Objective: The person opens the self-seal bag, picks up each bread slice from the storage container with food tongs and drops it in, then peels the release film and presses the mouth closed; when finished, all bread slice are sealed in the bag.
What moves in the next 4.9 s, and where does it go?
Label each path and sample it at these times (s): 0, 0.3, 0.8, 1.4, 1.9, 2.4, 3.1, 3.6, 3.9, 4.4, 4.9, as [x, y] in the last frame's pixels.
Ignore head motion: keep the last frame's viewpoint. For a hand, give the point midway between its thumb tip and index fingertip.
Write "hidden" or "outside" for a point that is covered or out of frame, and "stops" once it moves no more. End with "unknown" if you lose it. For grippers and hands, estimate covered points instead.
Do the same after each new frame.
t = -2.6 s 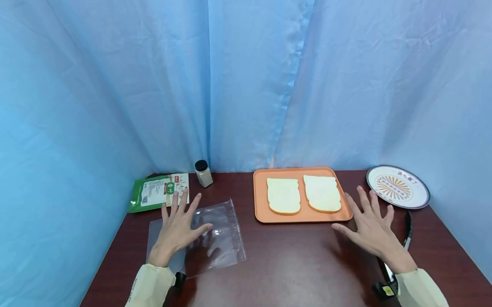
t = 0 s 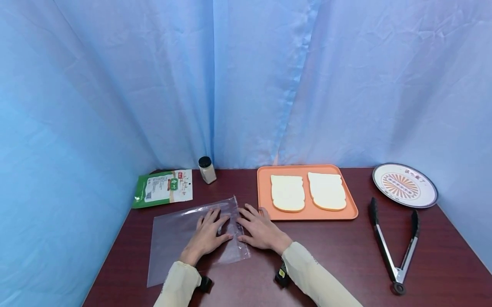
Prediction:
left hand: [235, 224] [235, 224] [236, 223] [235, 223] [232, 221] [229, 217] [226, 214] [225, 214] [227, 215] stops

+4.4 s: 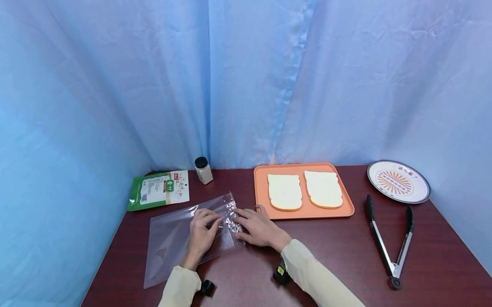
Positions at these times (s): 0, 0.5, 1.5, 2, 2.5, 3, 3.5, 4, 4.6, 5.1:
black-tipped metal food tongs: [391, 243] [391, 243] [391, 243] [391, 243] [391, 243] [392, 240] [392, 242] [395, 242] [399, 243] [381, 239]
right hand: [237, 226] [239, 225] [264, 211] [349, 211] [392, 230] [391, 234] [396, 236] unknown

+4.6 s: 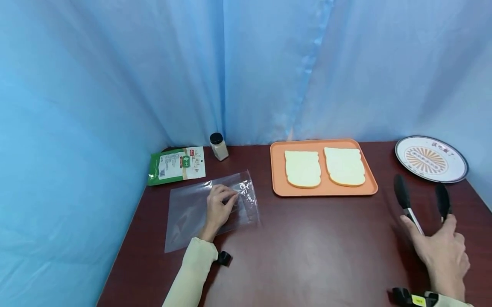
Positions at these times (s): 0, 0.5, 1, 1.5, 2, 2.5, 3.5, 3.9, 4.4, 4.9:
black-tipped metal food tongs: [429, 227] [409, 223] [383, 221] [371, 217] [363, 212] [360, 209] [362, 207] [370, 211] [377, 209] [384, 209]
right hand: [431, 217] [410, 210] [384, 204] [370, 201] [363, 198] [361, 196] [364, 195] [370, 198] [376, 197] [379, 199]

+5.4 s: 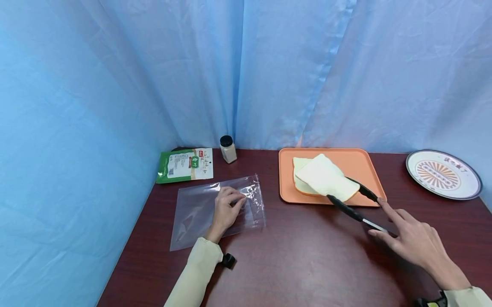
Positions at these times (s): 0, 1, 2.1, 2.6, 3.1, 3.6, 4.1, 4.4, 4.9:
black-tipped metal food tongs: [384, 221] [349, 214] [332, 208] [325, 209] [317, 210] [308, 210] [301, 208] [298, 208] [295, 209]
white bread slice: [327, 177] [286, 196] [270, 206] [263, 208] [256, 210] [248, 211] [243, 211] [241, 211] [238, 215]
right hand: [375, 212] [340, 212] [323, 209] [315, 209] [306, 210] [298, 211] [292, 209] [290, 209] [287, 210]

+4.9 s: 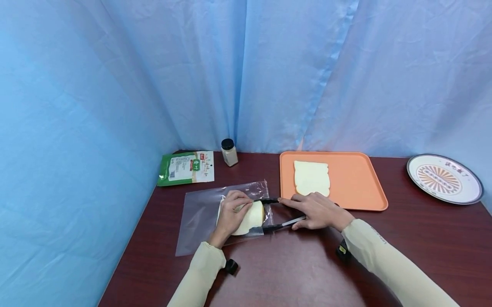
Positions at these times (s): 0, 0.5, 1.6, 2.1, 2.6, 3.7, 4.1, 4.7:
black-tipped metal food tongs: [296, 212] [290, 212] [280, 209] [279, 209] [276, 209] [286, 207] [301, 208] [328, 210]
white bread slice: [239, 217] [233, 217] [226, 214] stops
right hand: [288, 213] [282, 213] [272, 210] [271, 209] [268, 211] [275, 208] [290, 208] [323, 207]

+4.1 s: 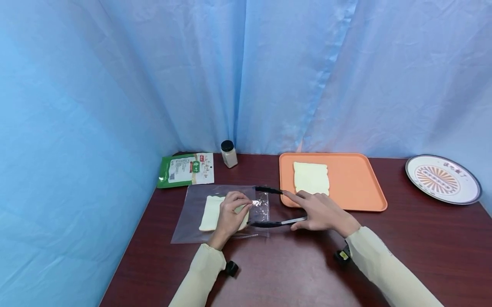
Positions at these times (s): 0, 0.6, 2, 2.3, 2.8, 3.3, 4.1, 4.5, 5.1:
black-tipped metal food tongs: [301, 209] [328, 211] [328, 223] [325, 222] [323, 220] [320, 221] [322, 221] [326, 221] [336, 217]
right hand: [290, 209] [322, 207] [328, 219] [325, 218] [323, 218] [321, 217] [322, 219] [327, 220] [338, 213]

